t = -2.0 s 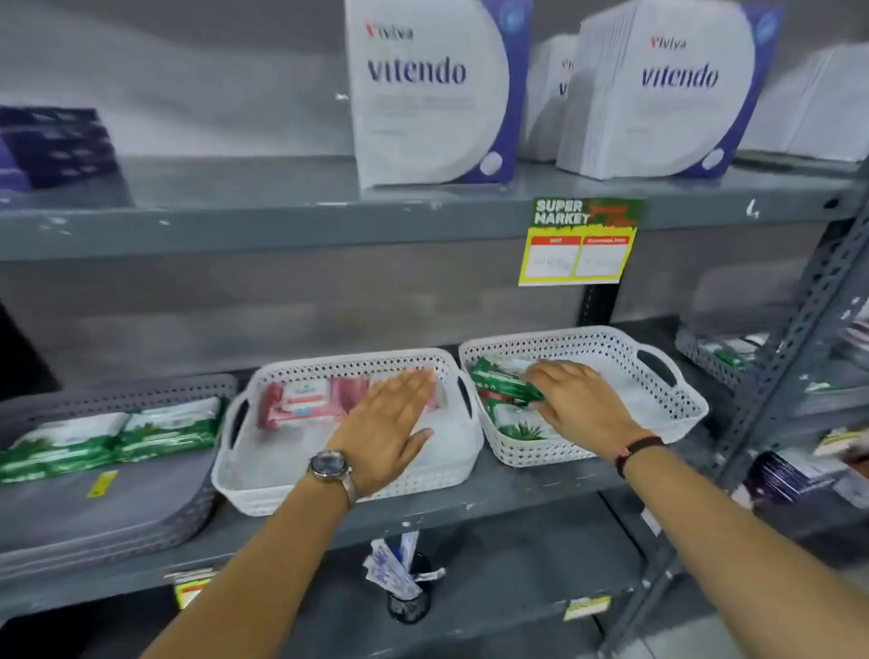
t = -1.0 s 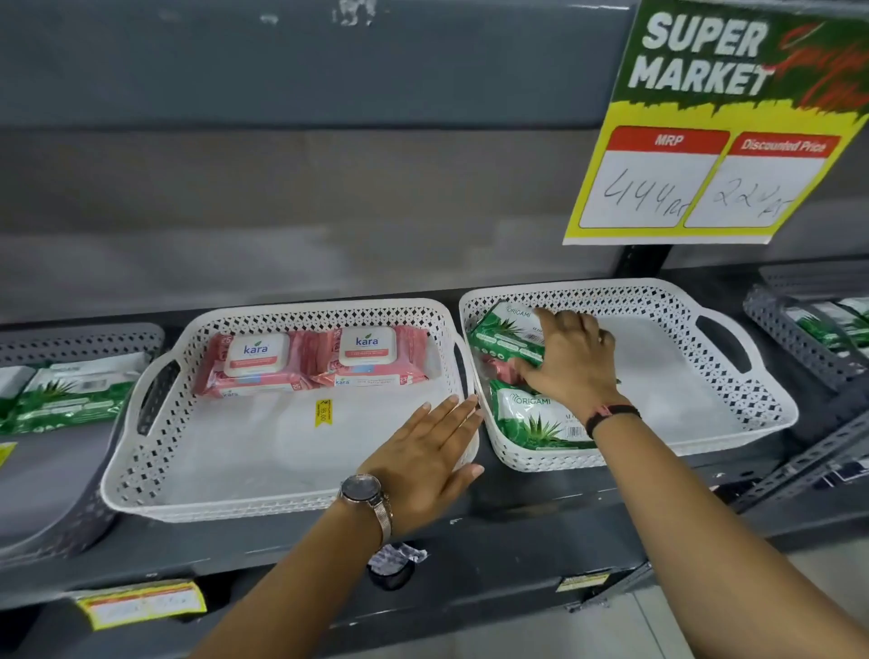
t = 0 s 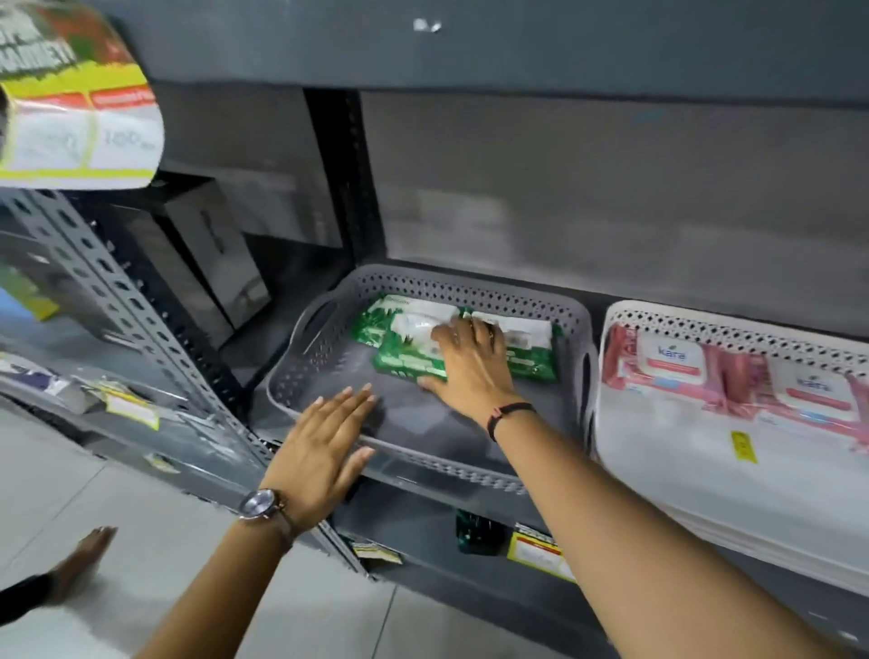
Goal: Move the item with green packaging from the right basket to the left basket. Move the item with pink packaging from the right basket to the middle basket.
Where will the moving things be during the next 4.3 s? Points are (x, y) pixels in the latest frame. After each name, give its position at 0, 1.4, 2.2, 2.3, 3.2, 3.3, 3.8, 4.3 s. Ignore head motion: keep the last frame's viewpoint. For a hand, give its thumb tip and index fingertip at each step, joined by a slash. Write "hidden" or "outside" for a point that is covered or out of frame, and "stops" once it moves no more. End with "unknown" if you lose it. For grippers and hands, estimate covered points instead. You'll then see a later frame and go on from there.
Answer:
green aloe wipes pack: (425, 348) (436, 372) stops
green aloe wipes pack: hidden outside (536, 344) (526, 330) (526, 384) stops
left hand: (377, 429)/(371, 393) (728, 529)/(683, 464) (432, 444)/(415, 402) (431, 444)/(414, 403) (712, 503)/(674, 428) (745, 521)/(698, 448) (745, 538)/(705, 464) (736, 524)/(690, 459)
right hand: (422, 380)/(436, 333) outside (530, 344)/(520, 298) (523, 332)/(513, 286) outside/(844, 305) outside outside outside

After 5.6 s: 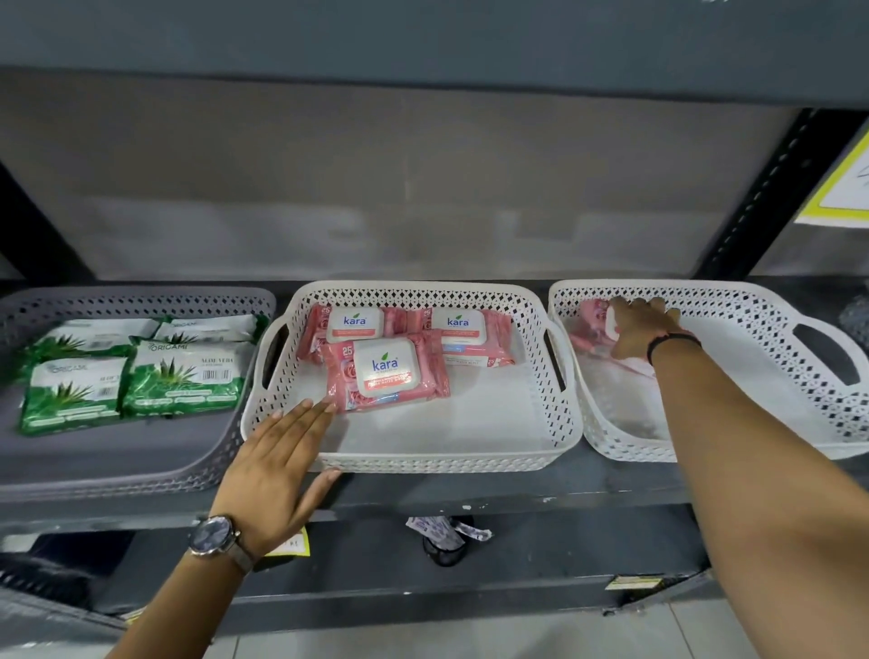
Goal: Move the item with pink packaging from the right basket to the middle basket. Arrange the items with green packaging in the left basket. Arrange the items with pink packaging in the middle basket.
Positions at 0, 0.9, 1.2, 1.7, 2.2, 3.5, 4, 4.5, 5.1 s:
green aloe wipes pack: (75, 393) (75, 393) (75, 393) (100, 388) (77, 398) (61, 403) stops
green aloe wipes pack: (187, 378) (187, 378) (187, 378) (185, 378) (170, 397) stops
pink Kara wipes pack: (387, 370) (387, 370) (387, 370) (387, 370) (387, 370) (381, 373) (369, 387) stops
pink Kara wipes pack: (618, 329) (474, 360) (485, 367) (485, 367) (485, 367) (479, 365) (461, 386) (451, 387) (460, 384)
left hand: (342, 449)/(325, 409) (335, 443)/(324, 396) (161, 385)/(155, 337) (89, 425)/(104, 341) (40, 429)/(71, 346) (341, 358)/(344, 290) (348, 405)/(370, 343) (390, 328)/(380, 291) (381, 336)/(366, 302)
right hand: (616, 352)/(617, 312) (464, 385)/(459, 308) (315, 342)/(304, 294) (191, 400)/(176, 333) (157, 423)/(150, 360) (457, 370)/(457, 298) (457, 406)/(446, 339) (418, 328)/(433, 297) (430, 316)/(439, 296)

